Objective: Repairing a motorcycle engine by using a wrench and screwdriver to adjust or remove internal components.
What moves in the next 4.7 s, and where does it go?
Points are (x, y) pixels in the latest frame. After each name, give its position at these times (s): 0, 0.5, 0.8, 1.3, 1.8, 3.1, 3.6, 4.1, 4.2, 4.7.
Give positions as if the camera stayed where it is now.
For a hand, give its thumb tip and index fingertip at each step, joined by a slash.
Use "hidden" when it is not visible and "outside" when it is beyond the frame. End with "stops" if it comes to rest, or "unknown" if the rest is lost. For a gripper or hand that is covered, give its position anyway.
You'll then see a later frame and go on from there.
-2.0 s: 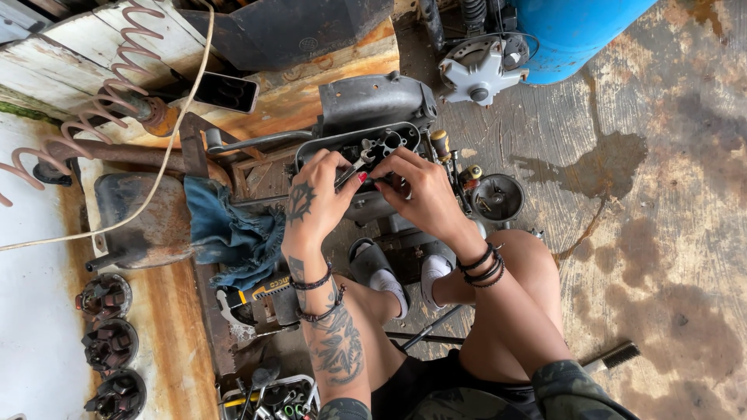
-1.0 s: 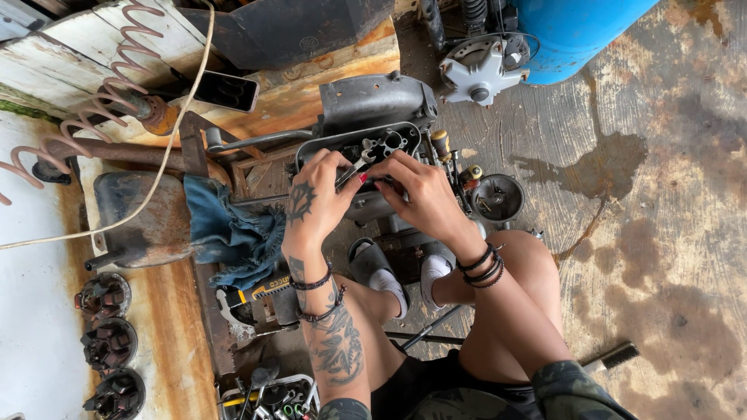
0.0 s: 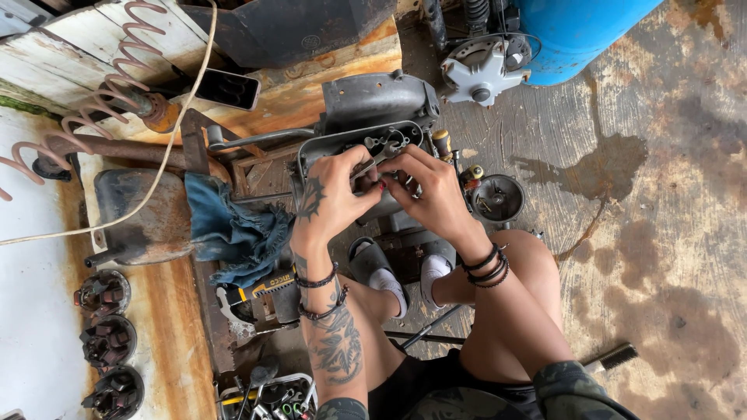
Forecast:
small silver wrench: (372, 162) (383, 170) (390, 147) (390, 123) (372, 115) (369, 95) (372, 93) (354, 105) (355, 112) (332, 160)
small thin metal bolt: hidden (420, 176) (528, 155) hidden hidden hidden hidden hidden hidden hidden
left hand: (381, 184)/(375, 181) (410, 183)/(397, 179) (413, 156)/(392, 165) (420, 129)/(397, 141) (406, 121)/(383, 134) (370, 88)/(385, 105) (370, 89)/(385, 104) (364, 104)/(371, 105) (368, 111)/(372, 106) (322, 159)/(324, 150)
right hand: (385, 177)/(377, 170) (428, 181)/(429, 170) (544, 149)/(545, 149) (508, 212)/(508, 211) (653, 63)/(640, 59) unknown

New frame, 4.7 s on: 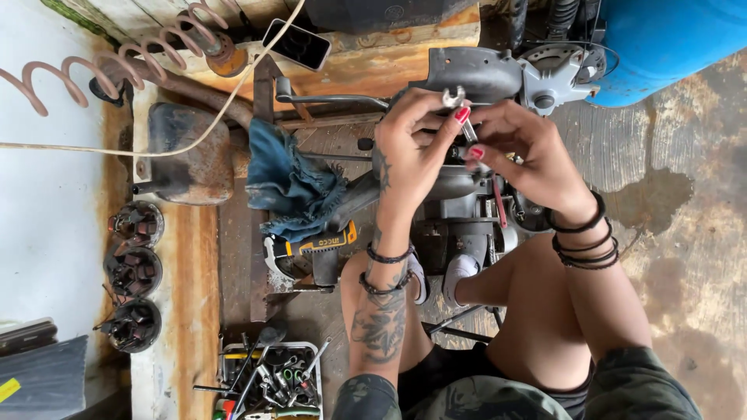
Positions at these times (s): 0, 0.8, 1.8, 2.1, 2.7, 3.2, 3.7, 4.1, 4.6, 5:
small silver wrench: (463, 119) (542, 211) hidden hidden hidden hidden hidden hidden hidden hidden
yellow and black handled screwdriver: (513, 147) (513, 147) (513, 147) (513, 147) (513, 147) (518, 143) (529, 137) (607, 109) (610, 28) (630, 38)
left hand: (464, 113)/(464, 105) (469, 159)/(464, 131) (476, 158)/(471, 131) (474, 158)/(469, 132) (481, 159)/(474, 132) (478, 158)/(475, 133) (474, 158)/(469, 131) (479, 148)/(475, 125) (491, 95)/(499, 69) (493, 122)/(497, 94)
right hand: (476, 152)/(472, 127) (543, 218)/(537, 212) (502, 192)/(509, 192) (512, 190)/(513, 187) (525, 181)/(553, 166) (503, 151)/(523, 128) (518, 142)/(535, 127) (601, 99)/(632, 88) outside (659, 9)/outside

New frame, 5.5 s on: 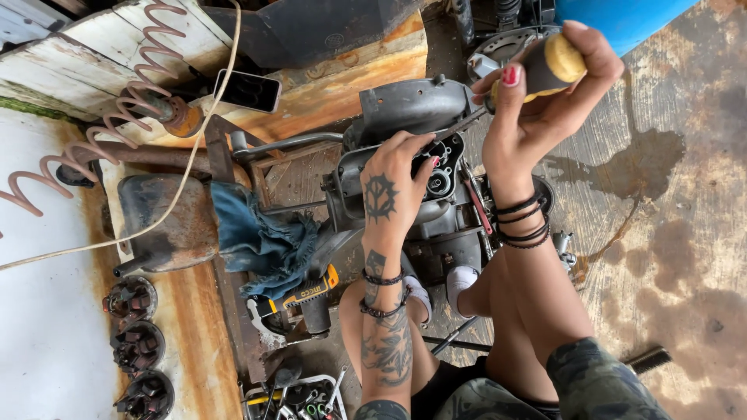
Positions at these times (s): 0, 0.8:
yellow and black handled screwdriver: (508, 89) (527, 79)

